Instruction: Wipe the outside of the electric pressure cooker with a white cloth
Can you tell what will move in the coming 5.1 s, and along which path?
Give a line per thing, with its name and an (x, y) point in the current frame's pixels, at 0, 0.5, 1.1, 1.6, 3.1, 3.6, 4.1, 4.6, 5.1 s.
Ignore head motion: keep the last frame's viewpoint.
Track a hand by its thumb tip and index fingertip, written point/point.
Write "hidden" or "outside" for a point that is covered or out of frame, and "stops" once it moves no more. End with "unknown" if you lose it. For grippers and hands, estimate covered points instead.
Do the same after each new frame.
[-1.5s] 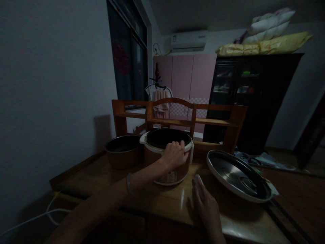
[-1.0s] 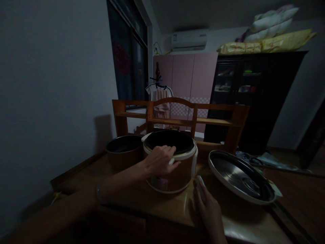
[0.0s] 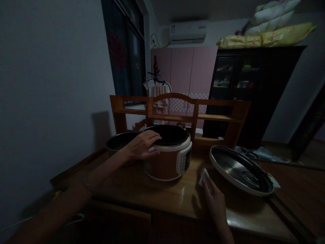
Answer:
white cloth: (203, 177) (178, 161) (168, 159) (167, 164) hidden (173, 195) (174, 197) (174, 199) (178, 196)
left hand: (159, 151)/(162, 140) (138, 165)/(142, 170) (146, 172)/(147, 171) unknown
right hand: (205, 181)/(207, 173) (171, 172)/(181, 157) (159, 176)/(164, 161) (164, 177)/(161, 163) unknown

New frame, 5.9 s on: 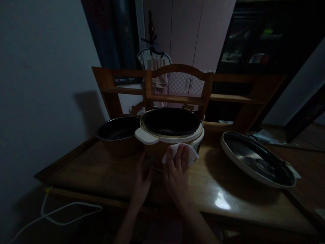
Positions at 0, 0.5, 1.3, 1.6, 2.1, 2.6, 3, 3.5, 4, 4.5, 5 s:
white cloth: (181, 154) (178, 154) (165, 163) (174, 156) (169, 157) (171, 149) (161, 162) (173, 151) (171, 159) (169, 167) (169, 169)
right hand: (169, 165)/(167, 148) (160, 166)/(163, 149) (162, 178)/(153, 165) (168, 172)/(160, 159) (165, 174)/(154, 162) (164, 166)/(162, 146) (159, 182)/(153, 165) (168, 166)/(163, 149) (167, 176)/(161, 162) (166, 191)/(161, 171) (166, 196)/(161, 172)

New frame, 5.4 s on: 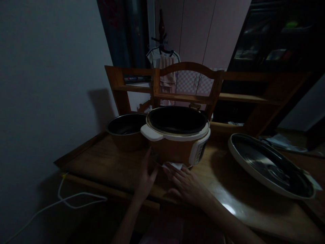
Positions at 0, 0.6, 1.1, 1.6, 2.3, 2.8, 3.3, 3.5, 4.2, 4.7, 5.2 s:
white cloth: (173, 167) (173, 167) (172, 166) (172, 166) (179, 155) (178, 150) (168, 162) (166, 162) (167, 157) (169, 150) (168, 152)
left hand: (157, 164)/(151, 149) (157, 164)/(151, 149) (157, 164)/(151, 149) (157, 164)/(151, 149) (157, 163)/(151, 149) (157, 164)/(151, 150) (157, 164)/(151, 149) (157, 164)/(150, 149) (158, 164)/(151, 149) (157, 165)/(151, 150) (157, 171)/(156, 165)
right hand: (168, 192)/(165, 169) (168, 193)/(165, 169) (168, 192)/(164, 169) (168, 188)/(164, 168) (171, 173)/(173, 154) (168, 168)/(171, 148) (163, 184)/(161, 162) (162, 183)/(160, 161) (161, 176)/(159, 157) (160, 166)/(161, 148) (166, 169)/(165, 149)

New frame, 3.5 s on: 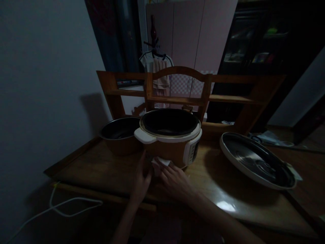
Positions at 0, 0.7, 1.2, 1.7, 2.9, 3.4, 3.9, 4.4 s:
white cloth: (161, 164) (161, 159) (163, 152) (162, 153) (153, 153) (145, 149) (159, 153) (157, 153)
left hand: (152, 166)/(145, 152) (153, 166)/(146, 152) (152, 168)/(146, 153) (152, 173)/(151, 167) (150, 155)/(149, 151) (146, 148)/(144, 147) (157, 151)/(156, 149) (156, 150)/(156, 149)
right hand: (157, 184)/(155, 163) (156, 178)/(153, 159) (154, 168)/(155, 150) (161, 170)/(158, 151) (197, 132)/(195, 119) stops

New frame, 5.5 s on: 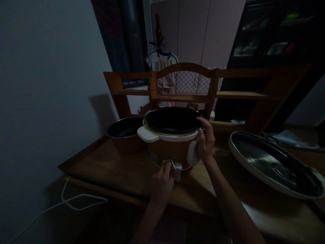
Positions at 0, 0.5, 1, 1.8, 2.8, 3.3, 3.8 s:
white cloth: (174, 169) (168, 174) (158, 159) (184, 149) (139, 162) (141, 155) (142, 149)
left hand: (170, 169)/(172, 165) (164, 172)/(164, 167) (158, 157)/(153, 152) (182, 147)/(180, 149) (139, 161)/(139, 159) unknown

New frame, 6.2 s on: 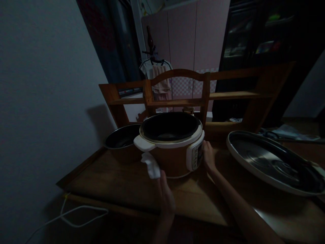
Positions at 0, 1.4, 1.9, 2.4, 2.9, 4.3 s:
white cloth: (151, 165) (178, 164) (172, 155) (174, 156) (174, 157) (174, 153)
left hand: (169, 182)/(167, 170) (188, 178)/(179, 162) (186, 169)/(174, 152) (186, 170)/(177, 153) (182, 171)/(175, 155) (182, 164)/(178, 151)

